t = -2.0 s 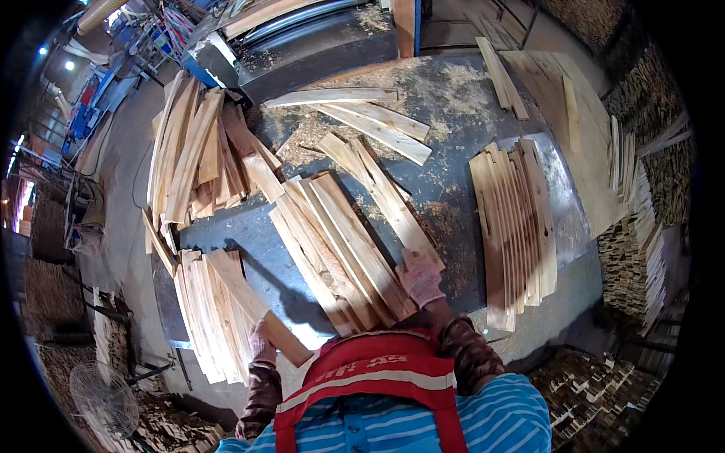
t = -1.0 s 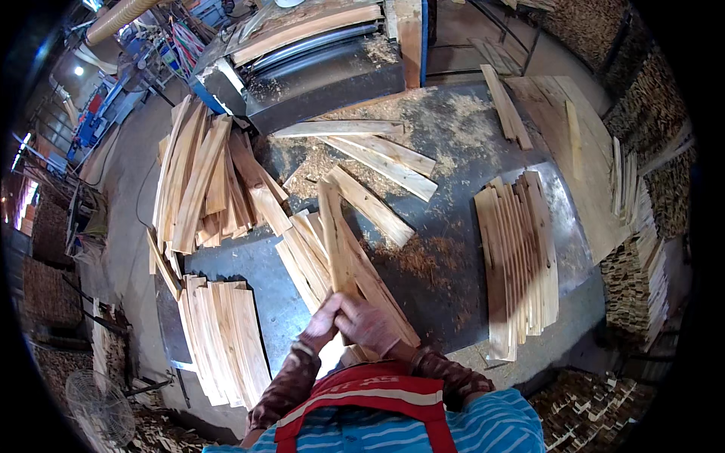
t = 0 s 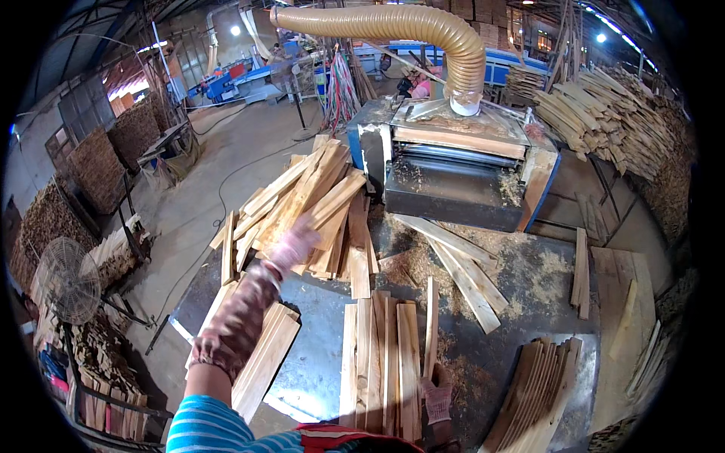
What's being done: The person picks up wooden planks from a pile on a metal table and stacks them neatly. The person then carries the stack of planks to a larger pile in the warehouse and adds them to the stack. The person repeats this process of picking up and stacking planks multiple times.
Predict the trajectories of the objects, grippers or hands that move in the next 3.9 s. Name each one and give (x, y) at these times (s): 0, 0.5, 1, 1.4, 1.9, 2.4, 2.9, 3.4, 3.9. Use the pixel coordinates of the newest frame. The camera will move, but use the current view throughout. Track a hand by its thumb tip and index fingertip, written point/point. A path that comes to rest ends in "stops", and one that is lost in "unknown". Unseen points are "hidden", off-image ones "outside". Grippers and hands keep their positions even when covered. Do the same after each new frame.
wide pale wooden plank: (431, 328) (337, 323) (279, 265) (304, 193) stops
long grayish wooden plank: (445, 238) (445, 238) (445, 238) (445, 238) (445, 238) (457, 247) (449, 248) (453, 257) (427, 357)
left hand: (315, 241)/(312, 223) (340, 322)/(344, 321) (271, 258)/(275, 263) (352, 271)/(355, 272) (405, 325)/(406, 321) (418, 345)/(421, 339) (404, 350)/(406, 347) (394, 330)/(398, 330) (370, 376)/(388, 385)
right hand: (421, 376)/(431, 364) (398, 384)/(416, 365) (395, 407)/(408, 403) (464, 326)/(482, 318) (469, 322)/(485, 322) (464, 271)/(470, 253) (466, 265)/(467, 253) (470, 273)/(472, 266) (446, 371)/(445, 352)

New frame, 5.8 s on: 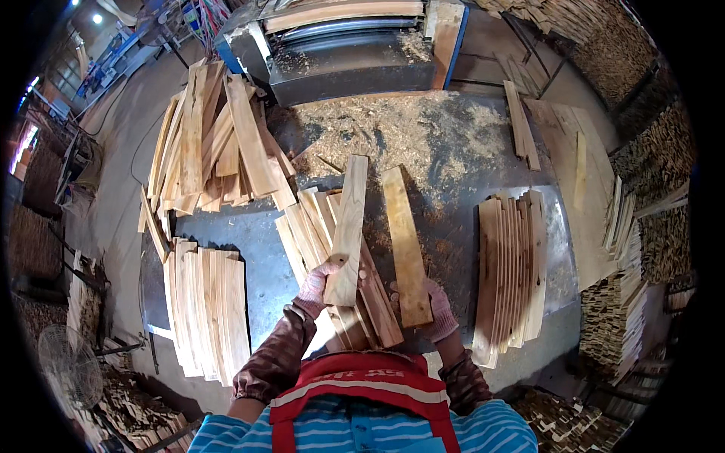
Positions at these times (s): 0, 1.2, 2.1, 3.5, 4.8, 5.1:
whitish wooden plank: (348, 230) (346, 235) (350, 228) (406, 234) hidden hidden
yellowish knotty wooden plank: (406, 245) (385, 248) (386, 254) hidden hidden hidden
bundle of wooden planks: (336, 270) (336, 270) (336, 270) (376, 257) (360, 276) (360, 282)
left hand: (337, 267)/(353, 258) (335, 307)/(305, 277) (365, 319)/(367, 308) (362, 294)/(364, 296) (358, 286)/(343, 280) (353, 278)/(348, 281)
right hand: (422, 284)/(406, 278) (385, 306)/(409, 281) (339, 280)/(371, 251) (408, 290)/(431, 259) (366, 297)/(387, 277) (354, 316)/(383, 287)

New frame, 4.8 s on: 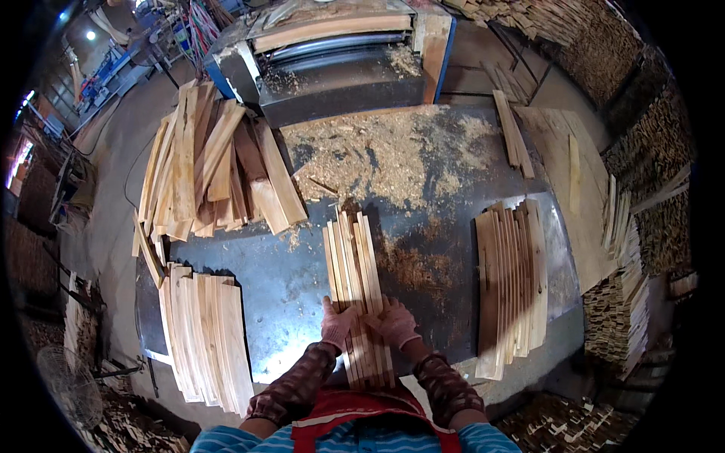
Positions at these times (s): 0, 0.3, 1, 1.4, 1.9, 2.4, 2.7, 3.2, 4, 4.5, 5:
bundle of wooden planks: (358, 297) (359, 306) (330, 276) (417, 312) (561, 407) hidden hidden hidden hidden hidden hidden
left hand: (356, 308)/(342, 302) (351, 300)/(347, 304) (327, 325)/(327, 308) (391, 335)/(400, 322) (510, 399)/(533, 378) unknown
right hand: (366, 319)/(386, 297) (355, 338)/(382, 307) (358, 349)/(393, 310) (386, 378)/(421, 355) (510, 446)/(530, 431) unknown

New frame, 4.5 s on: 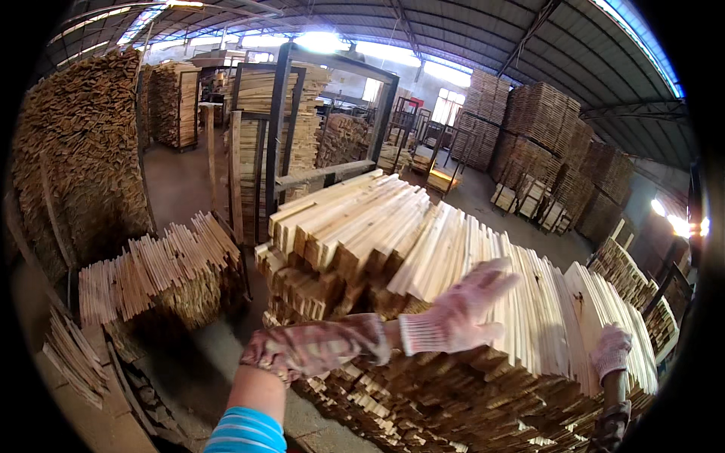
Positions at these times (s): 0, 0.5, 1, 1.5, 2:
pale plank with dark knot: hidden hidden (595, 313) (378, 194) (327, 187)
left hand: (498, 326)/(516, 273) (301, 184)/(295, 160) (283, 192)/(292, 192) (315, 213)/(328, 197) (322, 223)/(332, 217)
right hand: (603, 346)/(613, 341) (615, 354)/(621, 350) (605, 348)/(610, 348) (393, 185)/(385, 195) (319, 192)/(330, 196)

